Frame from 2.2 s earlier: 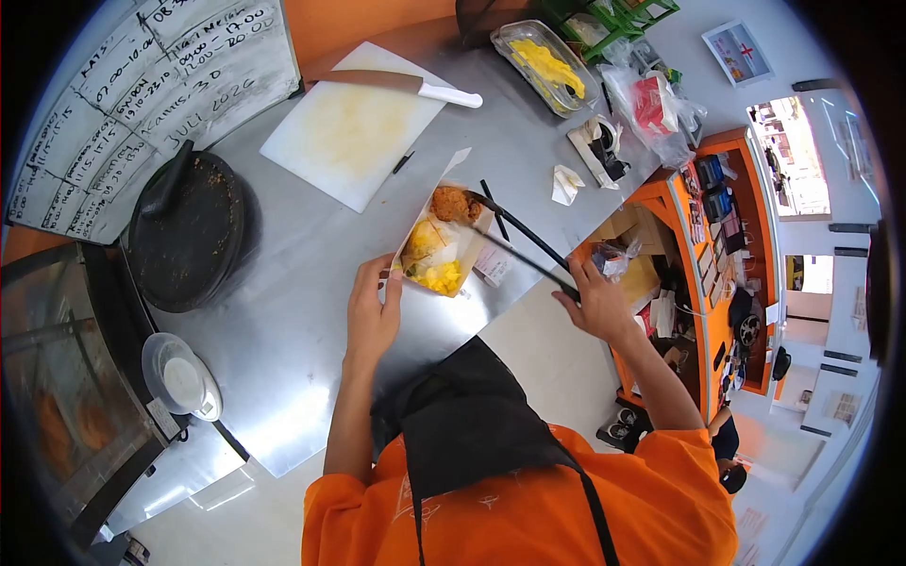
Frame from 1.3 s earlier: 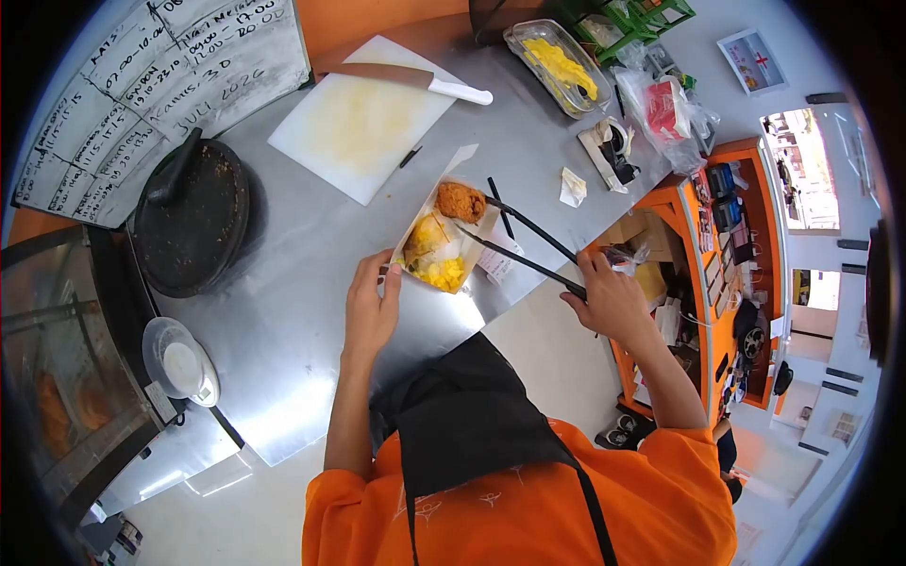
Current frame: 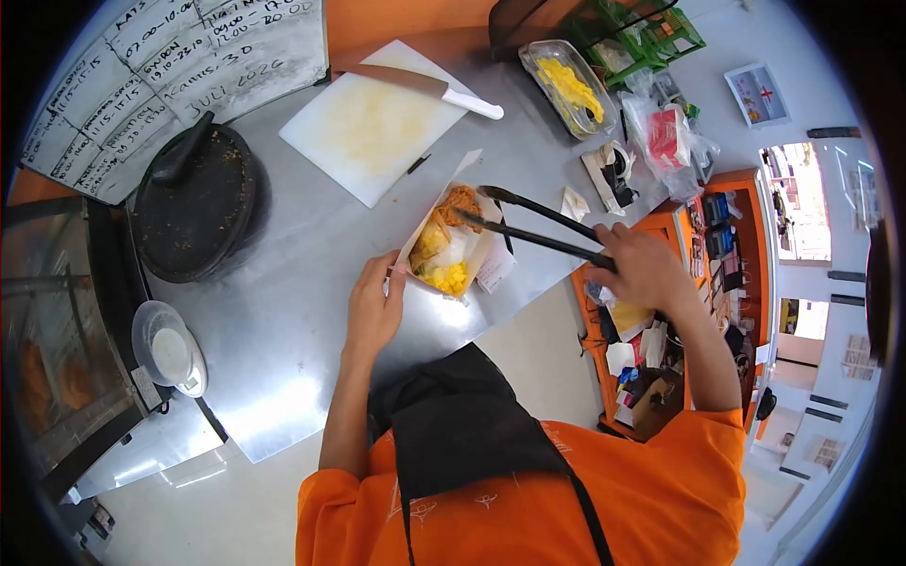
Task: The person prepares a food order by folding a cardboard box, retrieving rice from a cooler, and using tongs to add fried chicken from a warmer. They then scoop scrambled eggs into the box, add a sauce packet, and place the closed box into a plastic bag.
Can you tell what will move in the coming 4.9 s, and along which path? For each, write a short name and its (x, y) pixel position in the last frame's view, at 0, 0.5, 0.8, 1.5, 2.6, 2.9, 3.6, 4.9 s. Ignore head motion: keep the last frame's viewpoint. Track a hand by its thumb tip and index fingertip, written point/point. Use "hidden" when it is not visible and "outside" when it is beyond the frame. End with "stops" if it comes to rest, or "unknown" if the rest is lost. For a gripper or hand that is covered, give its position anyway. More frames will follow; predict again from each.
white and red cardboard meal box: (447, 241) (452, 239) (452, 238) (461, 250) (458, 243) (456, 245) (464, 254) (447, 238)
black tongs: (545, 228) (537, 246) (535, 253) (406, 106) (232, 235) stops
left hand: (399, 266)/(398, 256) (402, 265)/(399, 255) (399, 262)/(398, 252) (450, 262)/(432, 231) (437, 275)/(401, 254) (430, 257)/(408, 256) (421, 274)/(411, 279) (463, 264)/(449, 220)
right hand: (589, 274)/(603, 241) (581, 288)/(590, 250) (574, 299)/(584, 260) (461, 206)/(469, 161) (472, 212)/(472, 197) (478, 208)/(473, 210) (498, 211)/(484, 207) (477, 253)/(453, 214)

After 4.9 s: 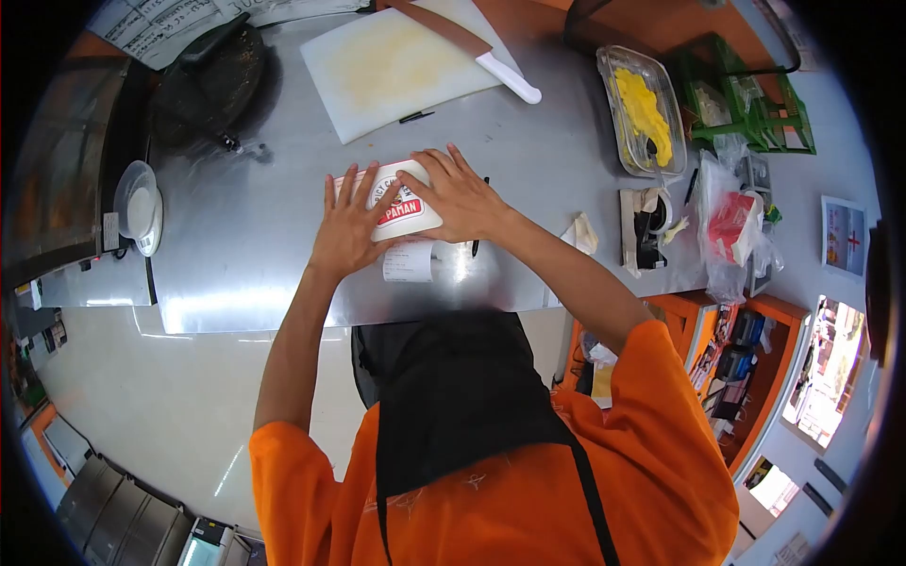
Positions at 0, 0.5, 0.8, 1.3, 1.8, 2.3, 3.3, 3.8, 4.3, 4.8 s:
white and red cardboard meal box: (389, 201) (378, 194) (378, 195) (380, 194) (391, 193) (409, 188) (406, 193) (414, 212) (406, 215) (406, 215)
white paper receipt: (408, 262) (408, 262) (408, 262) (408, 262) (408, 262) (408, 262) (424, 262) (446, 282) (440, 272) (440, 272)
left hand: (399, 237)/(398, 182) (381, 229)/(322, 211) (354, 237)/(329, 207) (348, 231)/(350, 206) (386, 233)/(376, 216) (385, 229)/(388, 193) (381, 236)/(383, 189) (408, 256)/(419, 213) (458, 315)/(459, 281) (527, 320)/(532, 302)
right hand: (419, 232)/(405, 178) (403, 230)/(378, 196) (402, 228)/(377, 199) (405, 224)/(379, 192) (431, 229)/(415, 204) (418, 252)/(439, 242) (443, 255)/(450, 253) (473, 295)/(479, 300) (606, 330)/(603, 358) (671, 257)/(664, 262)

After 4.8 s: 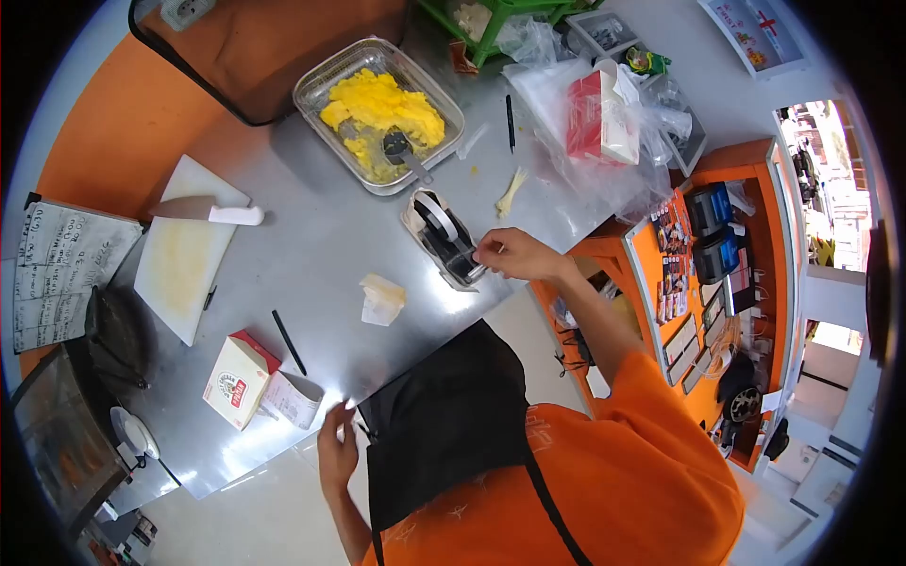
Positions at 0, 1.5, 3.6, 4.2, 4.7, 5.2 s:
black mesh food cover: (262, 50) (262, 50) hidden (365, 91) (354, 115) (356, 111)
left hand: (346, 421)/(346, 403) (253, 417)/(244, 409) unknown
right hand: (478, 258)/(484, 261) (258, 413)/(257, 408) unknown

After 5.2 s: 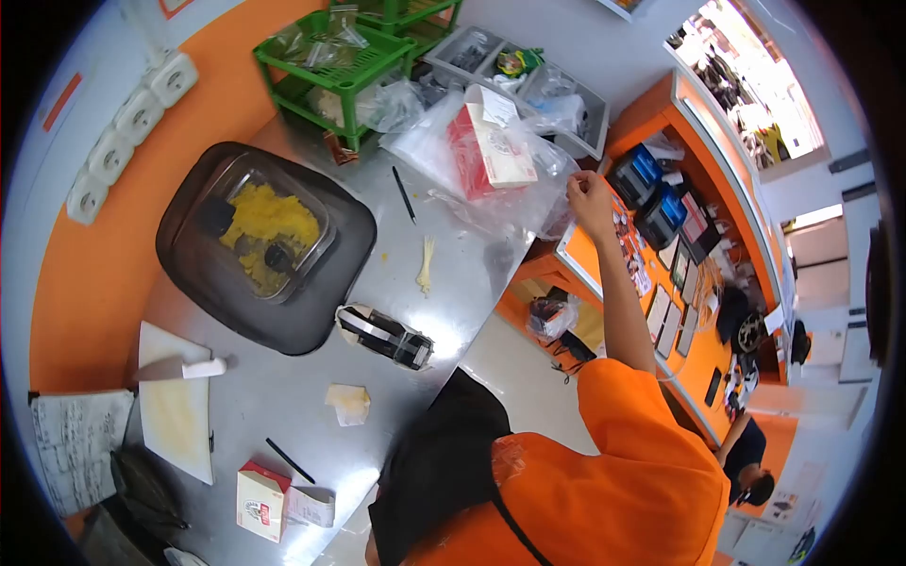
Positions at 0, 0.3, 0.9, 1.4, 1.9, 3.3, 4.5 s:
bagged meal box with receipt: (491, 144) (489, 147) (421, 214) (450, 213) stops
clear plastic bag: hidden hidden hidden hidden (499, 169) (541, 174) (590, 177)
left hand: (399, 497)/(396, 485) (382, 477)/(375, 458) (480, 248)/(423, 227) (520, 225)/(522, 198) (505, 175)/(502, 160) (569, 204)/(554, 193) (607, 203)/(593, 179)
right hand: (566, 181)/(571, 178) (504, 146)/(537, 127) (478, 214)/(462, 200) (555, 202)/(545, 192) (506, 179)/(500, 160) (557, 184)/(552, 177) (630, 174)/(615, 178)

